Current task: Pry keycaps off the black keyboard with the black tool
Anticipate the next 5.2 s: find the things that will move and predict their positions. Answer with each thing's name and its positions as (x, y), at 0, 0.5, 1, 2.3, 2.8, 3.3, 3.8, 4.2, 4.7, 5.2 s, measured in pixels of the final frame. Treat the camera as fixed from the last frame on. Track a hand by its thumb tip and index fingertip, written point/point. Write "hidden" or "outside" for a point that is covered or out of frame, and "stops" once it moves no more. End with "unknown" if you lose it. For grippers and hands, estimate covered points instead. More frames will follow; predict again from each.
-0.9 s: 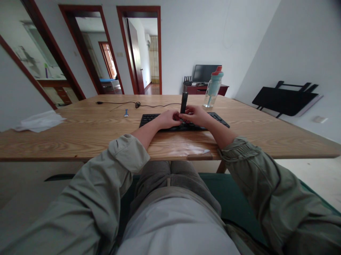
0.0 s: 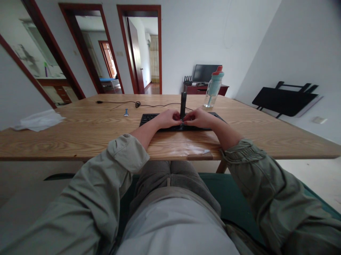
black prying tool: (183, 106) (184, 106) (185, 108) (184, 106) (187, 109) (186, 109) (194, 107) (197, 107) (186, 108) (186, 105)
left hand: (182, 124)/(182, 122) (182, 125)/(181, 120) (181, 125)/(181, 125) (185, 116)/(181, 117) (184, 125)/(180, 125) (183, 126)/(179, 126) (184, 124)/(183, 125) (179, 119)/(180, 118) (183, 126)/(180, 126) (167, 115)/(168, 115)
right hand: (184, 124)/(185, 124) (183, 121)/(183, 119) (183, 122)/(183, 122) (179, 89)/(178, 95) (188, 90)/(184, 102) (188, 89)/(183, 105) (203, 88)/(194, 103) (203, 88)/(194, 105) (186, 90)/(182, 104) (173, 107)/(178, 114)

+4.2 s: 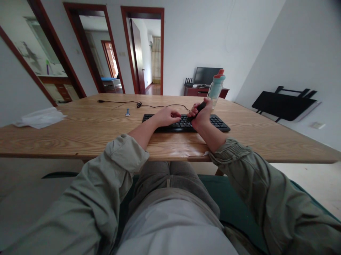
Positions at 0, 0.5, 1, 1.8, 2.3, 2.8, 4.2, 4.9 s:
black prying tool: (199, 109) (188, 109) (188, 106) (197, 107) (200, 106) (209, 102) (193, 104) (225, 105)
left hand: (180, 121)/(181, 120) (185, 128)/(181, 128) (169, 116)/(169, 116) (177, 127)/(179, 124) (178, 128)/(180, 124) (188, 119)/(188, 116) (182, 106)/(180, 105) (159, 105)/(158, 107)
right hand: (205, 91)/(196, 107) (189, 92)/(184, 106) (175, 108)/(180, 115) (187, 102)/(188, 113) (190, 104)/(191, 112) (200, 94)/(199, 106) (182, 112)/(180, 110) (219, 111)/(221, 112)

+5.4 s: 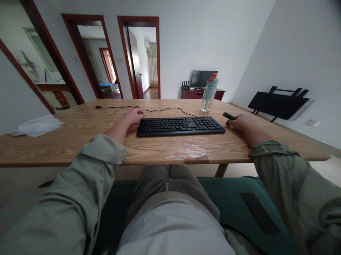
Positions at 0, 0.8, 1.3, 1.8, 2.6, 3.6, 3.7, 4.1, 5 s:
black prying tool: (230, 117) (199, 112) (170, 108) (189, 112) (191, 114) (194, 112) (195, 111) (195, 110) (190, 115)

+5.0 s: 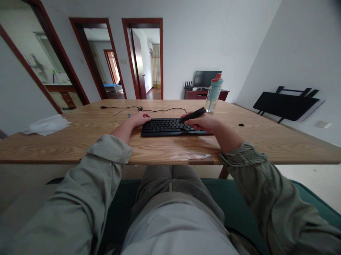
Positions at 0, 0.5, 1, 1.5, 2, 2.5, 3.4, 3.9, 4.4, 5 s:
black prying tool: (194, 115) (195, 115) (196, 117) (198, 120) (193, 113) (185, 111) (188, 114) (185, 114) (183, 111) (177, 108)
left hand: (150, 120)/(150, 121) (151, 120)/(150, 121) (151, 120)/(151, 121) (151, 120)/(150, 121) (183, 125)/(184, 122) (182, 123)/(179, 122) (185, 122)/(186, 120) (181, 123)/(185, 122) (179, 123)/(181, 120) (176, 120)/(177, 118)
right hand: (184, 123)/(181, 119) (185, 124)/(182, 121) (185, 124)/(183, 124) (190, 128)/(185, 126) (186, 122)/(185, 118) (184, 127)/(183, 128) (183, 127)/(181, 128) (187, 124)/(186, 126) (185, 129)/(182, 130) (182, 132)/(182, 132)

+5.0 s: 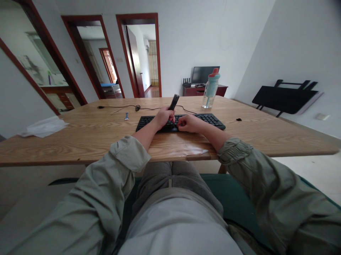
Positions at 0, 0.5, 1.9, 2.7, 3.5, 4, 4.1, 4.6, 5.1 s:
black prying tool: (173, 105) (179, 107) (168, 114) (166, 115) (165, 113) (166, 114) stops
left hand: (173, 117)/(174, 114) (176, 119)/(178, 118) (166, 120)/(168, 113) (156, 124)/(155, 124) (155, 127)/(155, 127) (156, 127)/(155, 128) (156, 127)/(155, 128) (156, 128)/(156, 129) (156, 127)/(159, 127)
right hand: (180, 129)/(180, 129) (180, 126)/(177, 127) (174, 114)/(171, 113) (170, 105)/(171, 112) (167, 108)/(167, 110) (168, 107)/(168, 110) (167, 107)/(168, 110) (168, 106)/(166, 107) (165, 110)/(165, 114)

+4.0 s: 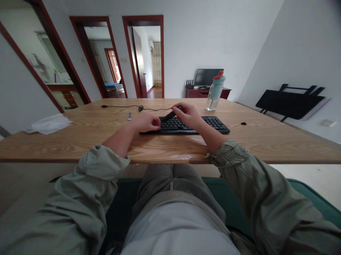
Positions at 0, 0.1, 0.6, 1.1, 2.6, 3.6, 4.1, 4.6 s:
black prying tool: (170, 115) (170, 116) (171, 116) (170, 118) (169, 122) (158, 118) stops
right hand: (172, 109)/(172, 111) (172, 109)/(172, 111) (172, 108)/(170, 109) (169, 112)/(169, 115) (163, 129)/(163, 126) (159, 124)/(158, 118) (155, 124)/(156, 120) (159, 124)/(158, 119)

